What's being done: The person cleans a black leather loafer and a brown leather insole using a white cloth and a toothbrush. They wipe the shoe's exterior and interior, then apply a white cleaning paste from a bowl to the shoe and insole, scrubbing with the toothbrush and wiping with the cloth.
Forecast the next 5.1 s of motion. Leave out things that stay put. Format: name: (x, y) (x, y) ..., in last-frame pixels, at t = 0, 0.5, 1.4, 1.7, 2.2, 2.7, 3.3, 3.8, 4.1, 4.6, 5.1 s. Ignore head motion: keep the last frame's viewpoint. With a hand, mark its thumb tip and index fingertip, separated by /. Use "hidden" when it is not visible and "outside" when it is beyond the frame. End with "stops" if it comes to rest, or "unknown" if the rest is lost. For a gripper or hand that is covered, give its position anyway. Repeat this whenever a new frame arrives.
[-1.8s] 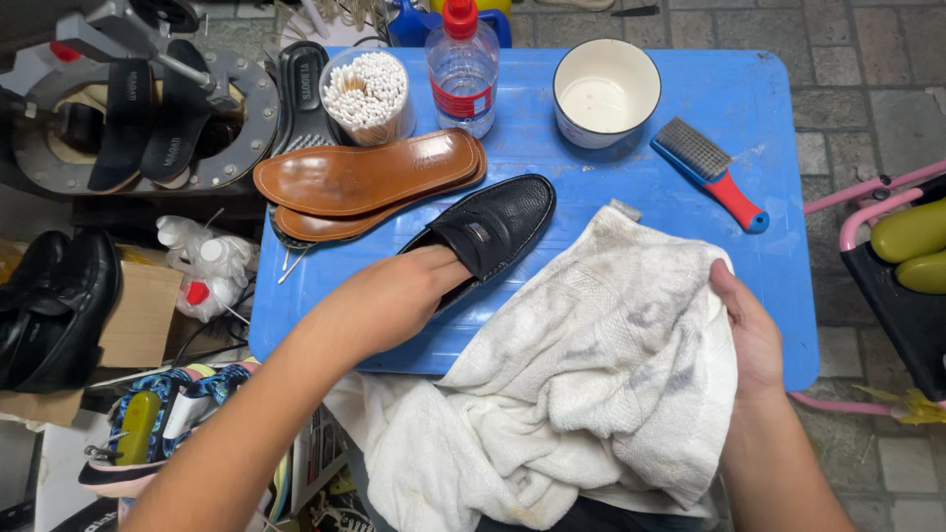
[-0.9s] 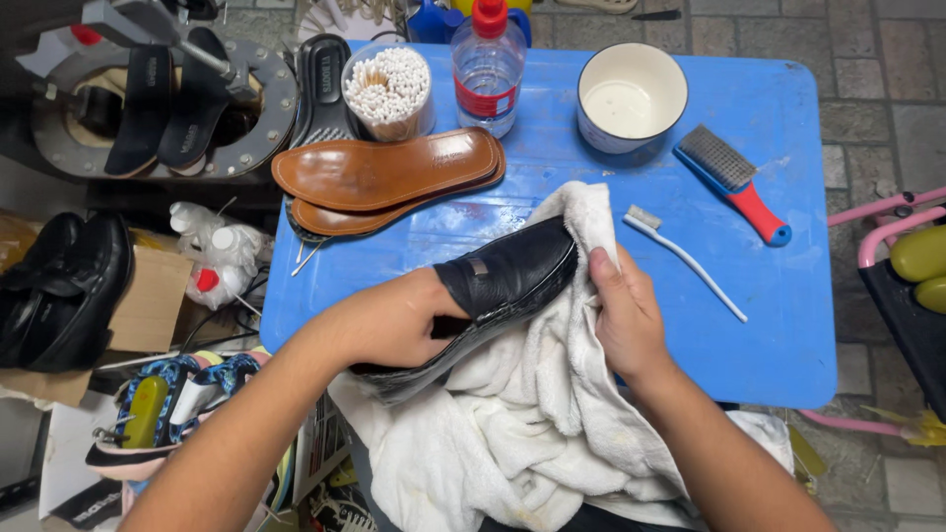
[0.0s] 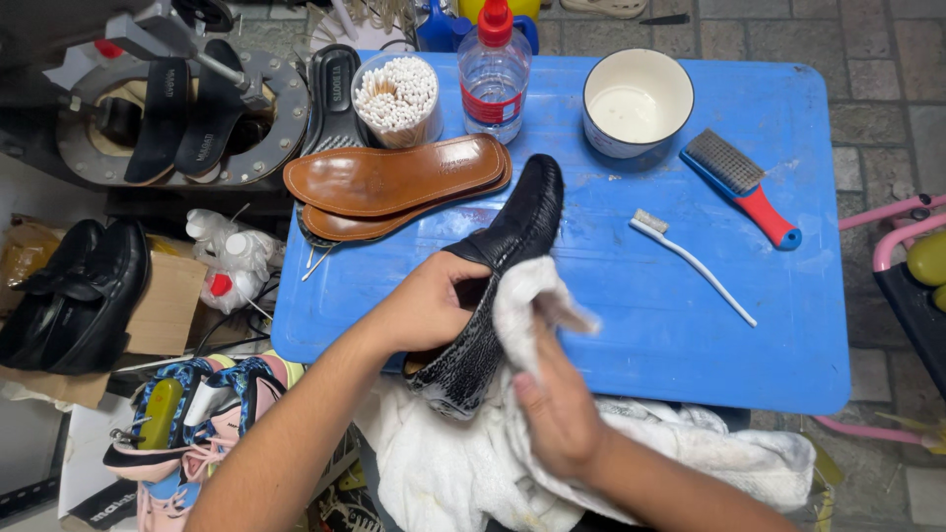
black leather loafer: (491, 287) (492, 299) (499, 279) (487, 304) (491, 284) (518, 255) (562, 229) (564, 213) (566, 219) (569, 216) (570, 226)
white towel: (517, 440) (518, 440) (529, 457) (543, 425) (537, 440) (531, 458) (564, 451) (574, 446) (570, 446) (593, 424) (592, 428)
left hand: (504, 326)/(522, 295) (499, 340)/(520, 314) (497, 336)/(503, 315) (484, 350)/(499, 322) (499, 311)/(512, 276) (533, 281)/(534, 263) (602, 262)/(588, 224) (583, 276)/(590, 219) (600, 289)/(628, 264) (630, 319)/(613, 263) (617, 330)/(601, 253)
right hand: (526, 377)/(511, 310) (532, 336)/(531, 261) (517, 396)/(493, 367) (586, 286)/(594, 252) (538, 333)/(521, 295) (532, 384)/(543, 305) (564, 361)/(611, 302) (597, 338)/(605, 337) (594, 341)/(610, 333) (659, 292)/(666, 274) (660, 308)/(676, 305)

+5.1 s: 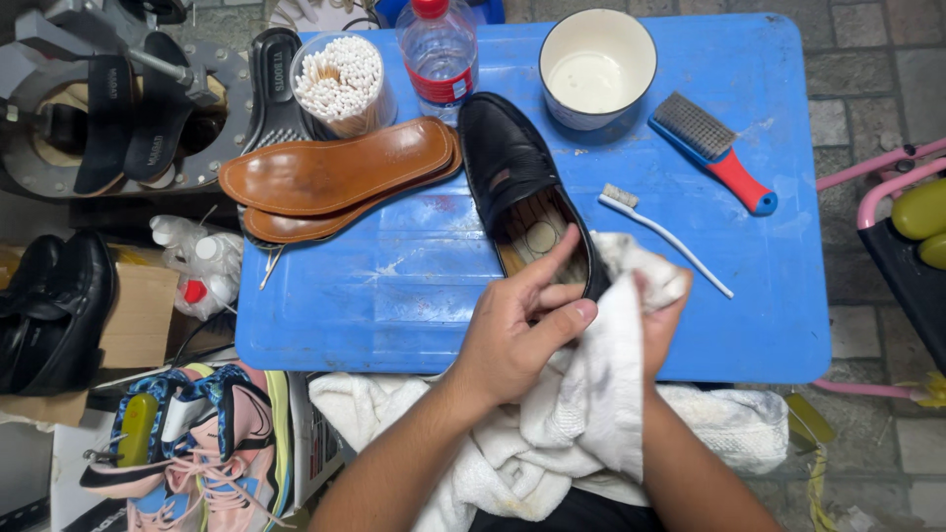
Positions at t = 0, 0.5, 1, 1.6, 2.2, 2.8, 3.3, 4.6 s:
black leather loafer: (529, 207) (541, 218) (539, 217) (542, 220) (551, 238) (551, 238) (536, 243) (455, 305)
white towel: (573, 411) (575, 430) (569, 423) (559, 446) (593, 417) (593, 419) (575, 427) (519, 422)
left hand: (583, 312)/(567, 232) (591, 336)/(567, 210) (557, 310)/(544, 208) (593, 342)/(548, 199) (575, 372)/(563, 212) (563, 351)/(560, 207) (508, 363)/(495, 243) (427, 383)/(452, 340)
right hand: (635, 282)/(652, 278) (614, 319)/(617, 293) (634, 308)/(631, 285) (561, 342)/(636, 315) (653, 297)/(668, 293) (687, 288)/(628, 275) (618, 345)/(656, 325) (554, 302)/(575, 175)

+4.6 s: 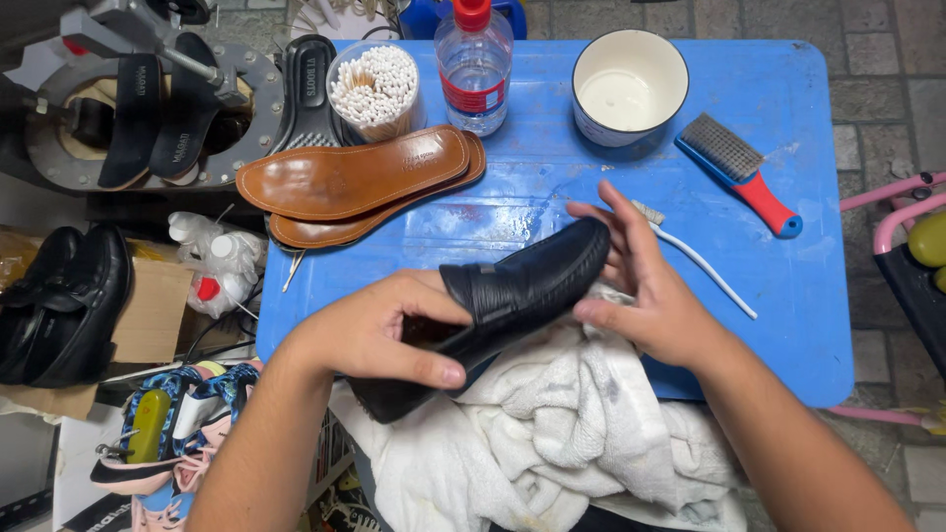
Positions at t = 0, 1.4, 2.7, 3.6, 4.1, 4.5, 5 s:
black leather loafer: (488, 307) (514, 269) (479, 286) (496, 279) (498, 277) (497, 271) (493, 278)
white toothbrush: (695, 257) (695, 257) (695, 257) (692, 247) (679, 105) (671, 103) (615, 251)
left hand: (451, 384)/(475, 342) (398, 333)/(384, 272) (413, 284)/(396, 259) (477, 233)/(478, 239) (499, 277)/(496, 251) (488, 290)/(504, 264) (489, 285)/(499, 271)
right hand: (579, 310)/(605, 185) (618, 258)/(611, 198) (576, 282)/(610, 197) (695, 261)/(703, 242) (691, 113)/(681, 101) (678, 112)/(674, 94) (616, 281)/(613, 264)

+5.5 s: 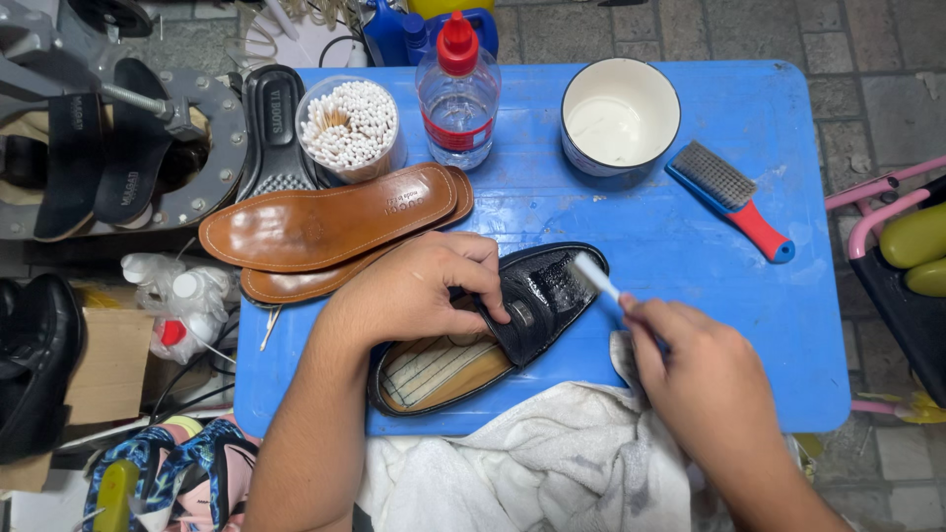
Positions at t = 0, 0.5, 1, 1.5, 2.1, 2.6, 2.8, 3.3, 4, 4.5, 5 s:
white toothbrush: (627, 303) (578, 354) (573, 341) (572, 344) (577, 310) (584, 293) (595, 298) (629, 291) (578, 314) (554, 319) (554, 317)
left hand: (481, 333)/(496, 318) (478, 337)/(487, 320) (476, 340)/(485, 326) (473, 338)/(485, 324) (461, 321)/(475, 323) (459, 306)/(447, 287) stops
right hand: (622, 334)/(621, 317) (584, 379)/(583, 351) (580, 372)/(576, 348) (581, 371)/(581, 351) (571, 321)/(568, 300) (586, 310)/(579, 300) (602, 314)/(596, 301) (627, 309)/(628, 291) (588, 335)/(579, 319) (565, 338)/(551, 326) (567, 334)/(553, 323)

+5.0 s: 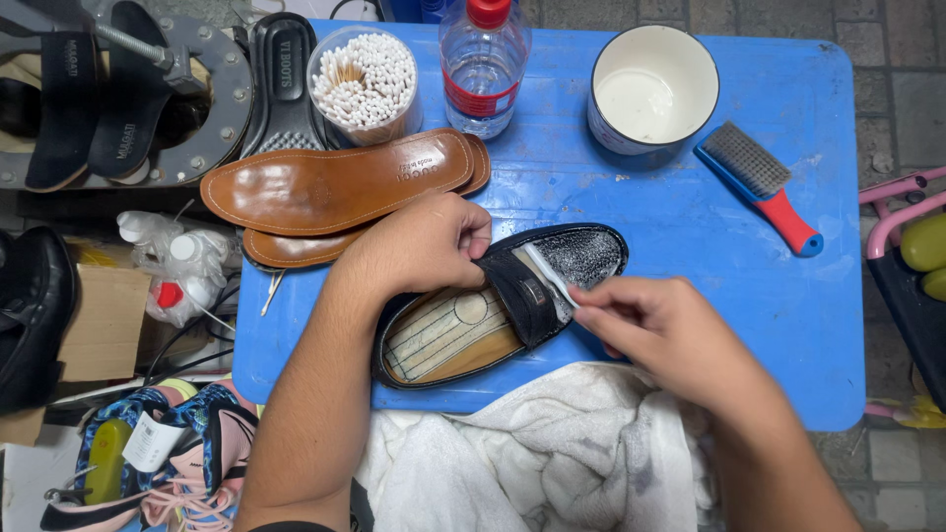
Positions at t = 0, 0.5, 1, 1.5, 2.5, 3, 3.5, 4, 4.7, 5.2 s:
white toothbrush: (572, 300) (622, 340) (589, 352) (614, 298) (631, 307) (611, 301) (551, 291) (542, 293) (735, 137) (692, 92)
left hand: (473, 281)/(462, 262) (476, 282)/(466, 262) (483, 278)/(461, 260) (482, 282)/(462, 264) (474, 307)/(478, 276) (500, 344)/(490, 330) (503, 345)/(480, 339) (521, 367)/(473, 309) (520, 352)/(472, 307) (518, 365)/(521, 339)
right hand: (584, 318)/(569, 306) (634, 349)/(613, 345) (595, 371)/(588, 344) (625, 323)/(624, 298) (642, 323)/(629, 317) (618, 316)/(600, 293) (584, 302)/(552, 284) (584, 306)/(557, 288) (780, 163)/(763, 145) (727, 93)/(701, 91)

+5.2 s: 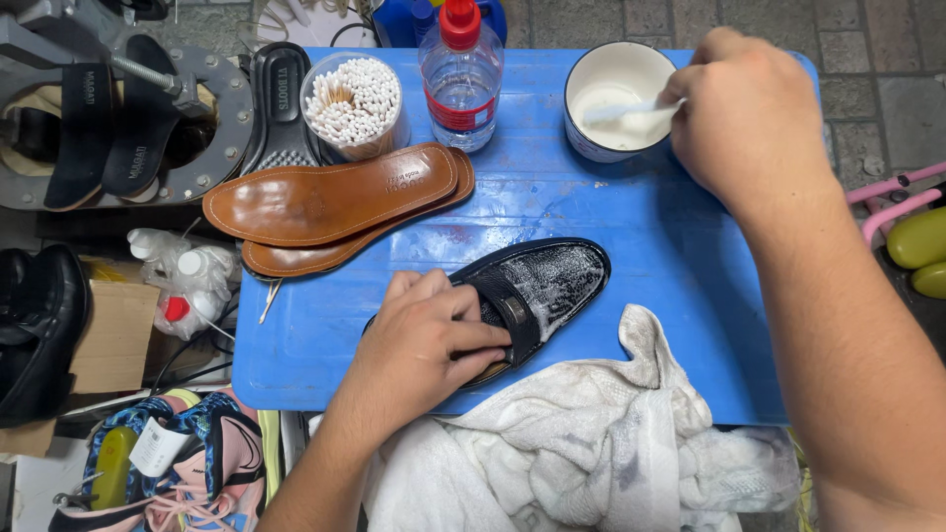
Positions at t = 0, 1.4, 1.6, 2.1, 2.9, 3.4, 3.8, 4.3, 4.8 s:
black leather loafer: (488, 313) (479, 311) (484, 310) (484, 307) (483, 310) (488, 318) (492, 325) (491, 332) (494, 334)
white toothbrush: (665, 105) (555, 282) (518, 298) (539, 271) (589, 262) (568, 280) (553, 306) (536, 325) (553, 319)
left hand: (501, 363)/(504, 338) (438, 299)/(452, 277) (441, 294)/(456, 271) (435, 294)/(454, 274) (438, 294)/(457, 273) (443, 299)/(457, 283) (445, 303)/(461, 290) (454, 301)/(468, 286) (447, 304)/(470, 279)
right hand: (698, 106)/(674, 104) (591, 299)/(568, 275) (552, 310)/(533, 292) (574, 286)/(561, 265) (612, 269)/(595, 252) (596, 279)/(563, 276) (588, 296)/(557, 295) (572, 315)/(540, 314) (615, 326)/(570, 307)

